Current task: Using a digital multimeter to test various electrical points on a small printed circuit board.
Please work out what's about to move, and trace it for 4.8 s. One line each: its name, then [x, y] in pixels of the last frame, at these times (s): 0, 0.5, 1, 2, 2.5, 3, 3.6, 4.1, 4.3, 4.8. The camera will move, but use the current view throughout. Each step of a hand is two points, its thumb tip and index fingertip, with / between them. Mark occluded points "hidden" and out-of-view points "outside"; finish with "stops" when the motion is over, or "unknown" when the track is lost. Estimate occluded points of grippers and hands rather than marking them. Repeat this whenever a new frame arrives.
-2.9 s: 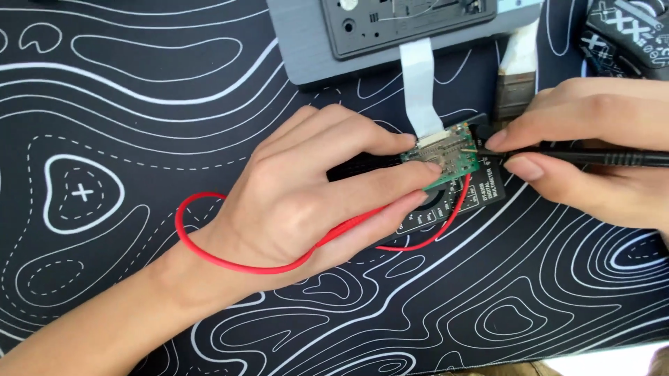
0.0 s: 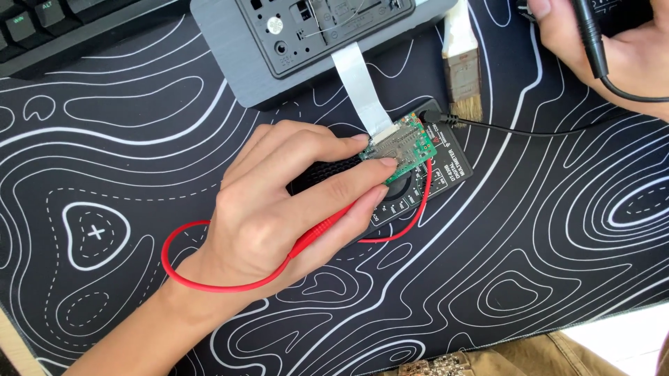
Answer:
black multimeter probe: hidden [537, 160] [542, 147] [542, 137] [539, 145] [535, 145] [531, 144] [526, 139] [526, 141] [527, 131]

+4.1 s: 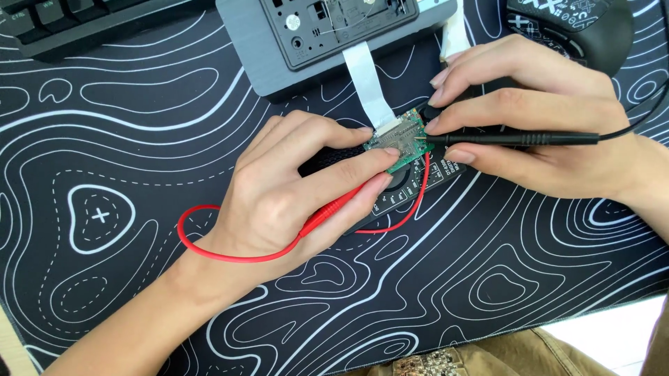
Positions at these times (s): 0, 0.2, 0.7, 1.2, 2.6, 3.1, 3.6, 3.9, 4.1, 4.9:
left hand: [385, 175]/[392, 154] [385, 175]/[391, 153] [384, 176]/[391, 154] [385, 177]/[390, 155] [384, 180]/[396, 155] [382, 182]/[397, 155] [380, 180]/[396, 153] [378, 178]/[390, 152] [378, 178]/[392, 151] [373, 166]/[382, 140]
right hand: [450, 151]/[437, 128] [450, 151]/[435, 126] [450, 146]/[436, 121] [464, 156]/[436, 130] [456, 158]/[433, 131] [459, 154]/[430, 133] [456, 161]/[429, 136] [457, 156]/[433, 133] [457, 151]/[436, 130] [458, 145]/[445, 126]

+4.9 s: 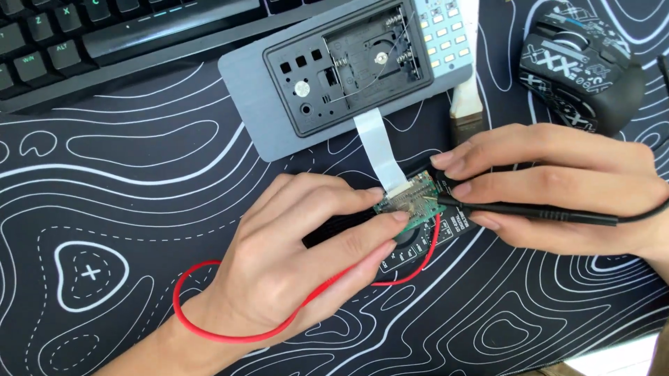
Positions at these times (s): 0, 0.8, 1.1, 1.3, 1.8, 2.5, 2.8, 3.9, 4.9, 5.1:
black multimeter probe: [530, 211] [527, 214] [523, 214] [519, 216] [518, 224] [529, 214] [518, 211] [519, 208] [525, 206] [525, 208]
small green circuit board: [412, 203] [410, 206] [410, 206] [409, 210] [412, 226] [410, 209] [408, 206] [408, 213] [411, 218] [410, 219]
left hand: [388, 238]/[399, 216] [390, 241]/[399, 221] [389, 241]/[400, 222] [390, 244]/[400, 224] [392, 259]/[406, 237] [388, 241]/[396, 225] [391, 234]/[394, 221] [389, 246]/[395, 231] [391, 254]/[399, 236] [391, 252]/[400, 235]
right hand: [473, 214]/[460, 194] [473, 223]/[458, 197] [472, 223]/[458, 198] [471, 226]/[460, 199] [463, 230]/[452, 207] [475, 219]/[459, 192] [466, 217]/[457, 193] [465, 213]/[459, 190] [471, 216]/[458, 190] [470, 216]/[457, 191]

